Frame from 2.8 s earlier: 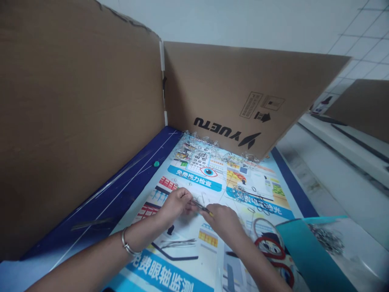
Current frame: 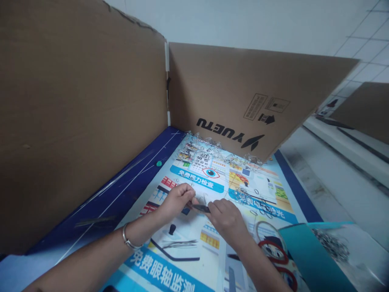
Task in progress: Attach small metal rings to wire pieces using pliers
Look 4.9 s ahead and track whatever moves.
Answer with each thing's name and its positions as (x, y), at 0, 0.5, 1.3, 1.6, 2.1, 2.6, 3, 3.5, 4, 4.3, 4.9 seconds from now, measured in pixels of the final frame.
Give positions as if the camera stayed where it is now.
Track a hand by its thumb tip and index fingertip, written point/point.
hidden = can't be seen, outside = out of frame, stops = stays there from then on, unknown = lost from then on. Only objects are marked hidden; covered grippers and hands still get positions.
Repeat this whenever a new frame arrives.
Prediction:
right hand: (205, 211)/(210, 212) (203, 212)/(208, 214) (210, 209)/(206, 204) stops

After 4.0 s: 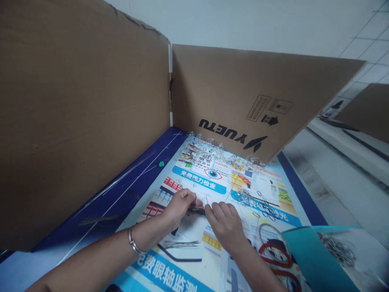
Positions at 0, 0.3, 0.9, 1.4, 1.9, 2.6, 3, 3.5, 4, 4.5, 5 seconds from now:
small pliers with yellow handles: (202, 212) (203, 211) (202, 212) (202, 212) (204, 212) (204, 212) (204, 215) (203, 217) (207, 212) (209, 207) (211, 204)
small metal wire piece: (193, 208) (193, 208) (193, 208) (193, 208) (194, 208) (194, 205) (195, 207) (194, 210) (193, 188) (198, 198) (199, 196)
left hand: (199, 194)/(195, 201) (198, 193)/(196, 201) (198, 194)/(195, 201) (199, 194)/(195, 201) (198, 194)/(196, 200) (198, 193)/(197, 199) (198, 197)/(201, 203) (198, 200)/(201, 207) (193, 188)/(193, 195) (198, 195)/(199, 200) (199, 193)/(197, 201)
right hand: (210, 211)/(207, 207) (210, 211)/(206, 207) (210, 211)/(206, 207) (210, 211)/(206, 209) (209, 211)/(208, 211) (204, 215)/(210, 217) (204, 219)/(211, 221) (203, 220)/(209, 224) (206, 215)/(210, 217) (206, 209)/(210, 215) (209, 206)/(214, 215)

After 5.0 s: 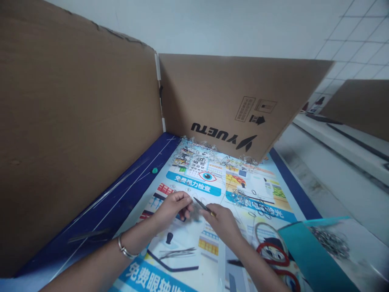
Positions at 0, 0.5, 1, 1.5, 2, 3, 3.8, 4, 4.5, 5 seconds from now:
small metal wire piece: (192, 200) (192, 201) (192, 201) (192, 203) (194, 202) (174, 182) hidden hidden hidden hidden
left hand: (192, 198)/(191, 206) (193, 201)/(190, 209) (192, 202)/(188, 209) (193, 204)/(189, 210) (195, 203)/(191, 211) (174, 183)/(174, 185) (170, 188)/(171, 190) (169, 185)/(170, 187) (172, 191)/(171, 190) (172, 190)/(174, 189)
right hand: (203, 210)/(209, 219) (200, 212)/(209, 222) (202, 212)/(211, 221) (201, 214)/(208, 223) (200, 213)/(208, 223) (205, 205)/(208, 211) stops

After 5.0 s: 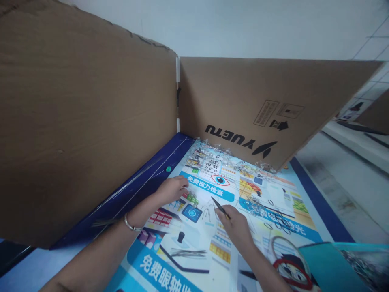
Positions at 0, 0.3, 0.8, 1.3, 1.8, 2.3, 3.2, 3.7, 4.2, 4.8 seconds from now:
silver beaded wire bracelet: hidden hidden hidden hidden hidden (209, 210) (207, 226) (206, 226) (206, 222) (209, 216)
left hand: (185, 190)/(187, 189) (192, 201)/(200, 206) (184, 194)/(189, 193) (187, 199)/(192, 198) (190, 191)/(191, 194) (204, 196)/(199, 199) (213, 208)/(211, 213) (211, 211)/(208, 217) (208, 204)/(205, 209) (208, 202)/(205, 209)
right hand: (218, 210)/(219, 215) (217, 210)/(219, 215) (218, 210)/(220, 215) (218, 210)/(219, 216) (218, 210)/(220, 216) (223, 207)/(226, 217) (214, 213)/(220, 224) (214, 214)/(219, 223) (214, 214)/(217, 221) (222, 209)/(225, 216)

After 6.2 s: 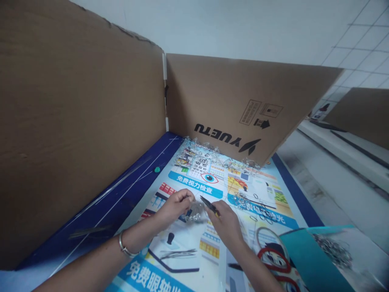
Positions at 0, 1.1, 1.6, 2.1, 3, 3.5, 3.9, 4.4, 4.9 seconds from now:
silver beaded wire bracelet: (195, 212) (193, 220) (194, 220) (196, 219) (196, 217) (195, 210) (196, 214) stops
left hand: (194, 200)/(192, 203) (196, 207)/(195, 211) (196, 208)/(195, 213) (195, 207)/(195, 211) (197, 203)/(193, 207) (195, 200)/(194, 205) (196, 205)/(196, 209) stops

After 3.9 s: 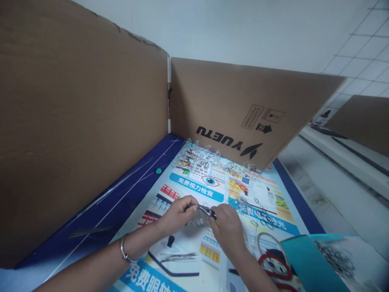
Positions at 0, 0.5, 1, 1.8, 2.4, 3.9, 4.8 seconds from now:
silver beaded wire bracelet: (197, 217) (197, 218) (197, 220) (194, 226) (195, 224) (198, 228) (197, 233)
left hand: (197, 208)/(197, 212) (197, 208)/(197, 212) (198, 209)/(195, 212) (198, 211)/(195, 214) (198, 209)/(195, 213) (200, 210)/(198, 214) (204, 218)/(201, 220)

